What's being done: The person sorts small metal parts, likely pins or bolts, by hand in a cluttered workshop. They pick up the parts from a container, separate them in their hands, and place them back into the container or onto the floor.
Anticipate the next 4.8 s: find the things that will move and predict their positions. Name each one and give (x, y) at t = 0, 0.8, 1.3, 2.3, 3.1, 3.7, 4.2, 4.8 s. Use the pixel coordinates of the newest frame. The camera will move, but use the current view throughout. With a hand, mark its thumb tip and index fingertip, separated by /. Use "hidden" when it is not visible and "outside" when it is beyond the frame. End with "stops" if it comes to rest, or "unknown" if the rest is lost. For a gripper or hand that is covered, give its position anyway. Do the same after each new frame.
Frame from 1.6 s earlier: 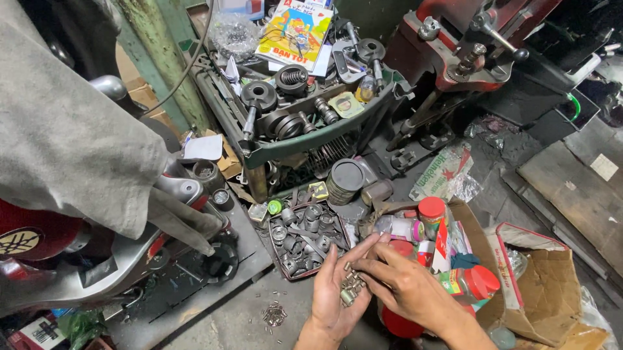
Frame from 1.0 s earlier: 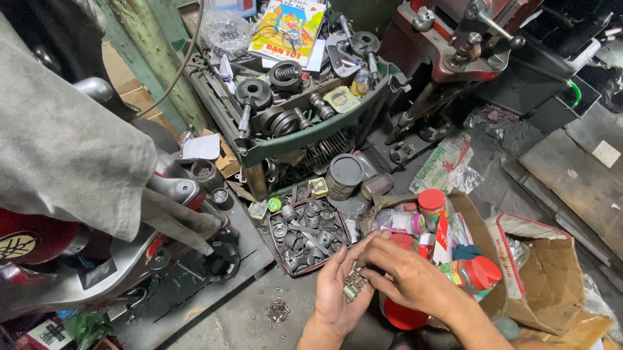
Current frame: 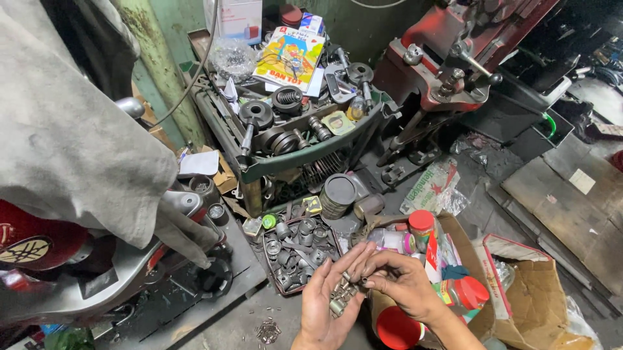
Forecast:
left hand: (328, 262)/(367, 244) (321, 259)/(361, 243) (322, 260)/(355, 240) (319, 261)/(352, 239) (316, 260)/(350, 238) (311, 261)/(347, 238) (314, 258)/(354, 240) (313, 257)/(355, 242)
right hand: (367, 285)/(367, 277) (362, 295)/(349, 284) (361, 300)/(341, 280) (352, 285)/(346, 278) (374, 265)/(364, 269) (367, 277)/(356, 274) (353, 275)/(349, 261) (352, 292)/(337, 279)

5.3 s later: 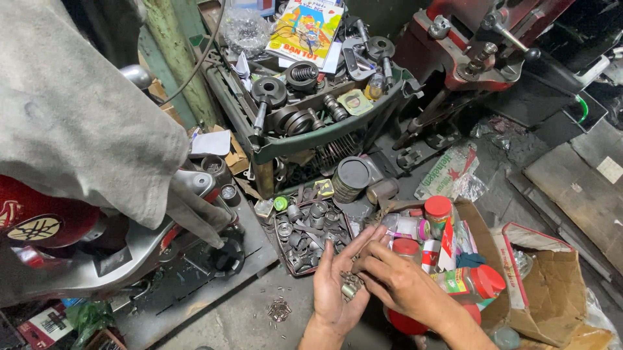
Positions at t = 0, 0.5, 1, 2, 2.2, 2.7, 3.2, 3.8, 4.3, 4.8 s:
small clear jar: hidden hidden hidden hidden hidden (337, 314) (337, 314) (337, 314) (331, 320) (318, 336)
handful of metal pins with a larger sleeve: (350, 284) (352, 286) (355, 271) (353, 266) (350, 266) (322, 272) hidden hidden hidden hidden
left hand: (329, 242)/(376, 229) (330, 241)/(379, 230) (323, 239)/(375, 226) (319, 236)/(370, 223) (319, 234)/(365, 222) (316, 246)/(323, 265) (246, 294)/(255, 304) (271, 302)/(269, 307) (313, 305)/(317, 297) (310, 303)/(318, 309)
right hand: (367, 284)/(355, 271) (362, 286)/(347, 269) (360, 299)/(349, 279) (362, 291)/(354, 275) (380, 269)/(375, 251) (377, 270)/(370, 267) outside (356, 346)/(359, 345) (327, 339)/(339, 299) (316, 319)/(311, 329)

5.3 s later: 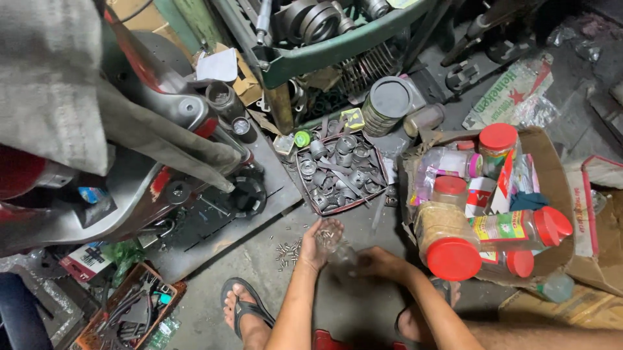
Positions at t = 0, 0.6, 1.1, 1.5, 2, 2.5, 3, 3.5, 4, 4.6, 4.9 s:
small clear jar: (344, 261) (367, 259) stops
handful of small metal pins: (327, 235) (342, 217) (345, 222) (369, 234) (370, 233) (368, 235) (366, 237) (366, 234) (370, 233) stops
left hand: (320, 219)/(333, 221) (325, 193)/(359, 182) (339, 200)/(369, 178) (361, 209)/(396, 186) (359, 211)/(395, 181) (357, 211)/(396, 182) (357, 213)/(397, 184) (352, 212)/(392, 180) (355, 206)/(397, 180) stops
right hand: (354, 275)/(352, 271) (380, 268)/(383, 244) (393, 257)/(398, 254) (398, 233)/(386, 216) (405, 223)/(395, 217) (397, 240)/(382, 226) (392, 243)/(379, 223) (405, 223)/(392, 217) (400, 221)/(391, 201) (393, 232)/(380, 217) (392, 226)/(385, 213)

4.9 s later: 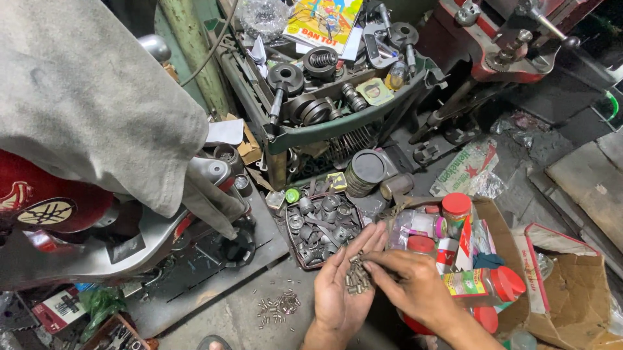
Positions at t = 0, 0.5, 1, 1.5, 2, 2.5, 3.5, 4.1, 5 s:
small clear jar: (345, 310) (345, 310) (345, 310) (345, 310) (345, 310) (345, 310) (345, 310) (345, 310) (340, 280)
handful of small metal pins: (356, 275) (355, 273) (355, 271) (353, 271) (354, 278) (354, 278) (329, 265) (325, 264) (315, 268)
left hand: (341, 251)/(374, 229) (331, 242)/(375, 225) (327, 240)/(371, 223) (326, 241)/(371, 224) (327, 240)/(379, 226) (328, 239)/(381, 226) (305, 234)/(345, 226) (309, 236)/(336, 236) (301, 246)/(326, 234)
right hand: (373, 271)/(367, 259) (384, 288)/(363, 268) (383, 308)/(360, 290) (374, 320)/(348, 296) (382, 293)/(364, 274) (383, 293)/(365, 271) (375, 338)/(373, 341) (350, 336)/(362, 299) (331, 294)/(346, 264)

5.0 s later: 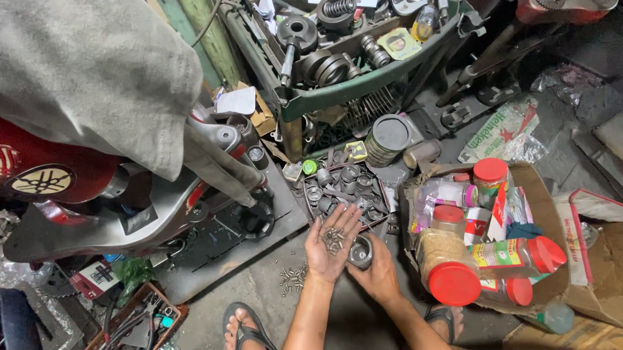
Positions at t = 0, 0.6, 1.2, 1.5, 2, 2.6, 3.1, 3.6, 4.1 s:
small clear jar: (359, 252) (364, 254) (360, 268) (360, 268) (360, 268) (360, 268) (360, 268) (357, 268) hidden
left hand: (318, 218)/(344, 205) (329, 220)/(357, 206) (328, 217)/(356, 198) (332, 217)/(362, 199) (330, 216)/(362, 195) (320, 215)/(353, 193) (326, 215)/(352, 200) (333, 234)/(338, 249) (363, 252)/(361, 258)
right hand: (350, 266)/(366, 236) (350, 264)/(368, 236) (375, 237)/(374, 226) (366, 242)/(354, 229) (384, 244)/(387, 235) (385, 239)/(381, 229) (369, 234)/(365, 224) (351, 289)/(366, 253) (351, 276)/(355, 257)

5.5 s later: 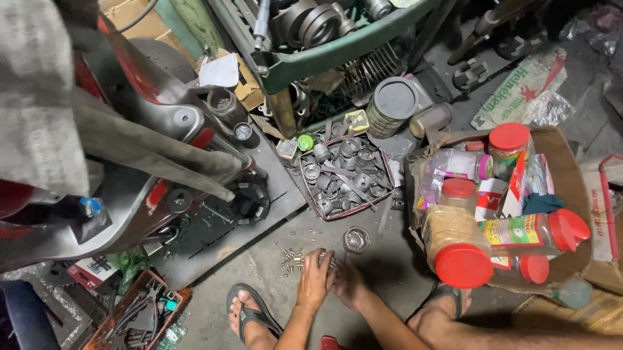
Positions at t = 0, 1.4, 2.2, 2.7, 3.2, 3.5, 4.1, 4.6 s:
small clear jar: (356, 239) (356, 239) (338, 243) (344, 245) (364, 239) (376, 232) (382, 234) (378, 221)
pile of small metal pins: (304, 261) (303, 251) (325, 235) hidden hidden hidden hidden hidden
left hand: (333, 269)/(329, 250) (298, 237)/(302, 239) (314, 215)/(325, 218) (340, 225)/(345, 236) (330, 244)/(328, 238) (315, 269)/(283, 248) (320, 249)/(312, 230) (327, 262)/(311, 235)
right hand: (348, 256)/(334, 264) (334, 277)/(352, 262) (330, 254)/(339, 225) (336, 246)/(343, 222) (350, 248)/(369, 227) (363, 240)/(384, 222) (367, 248)/(396, 231) (338, 261)/(342, 262)

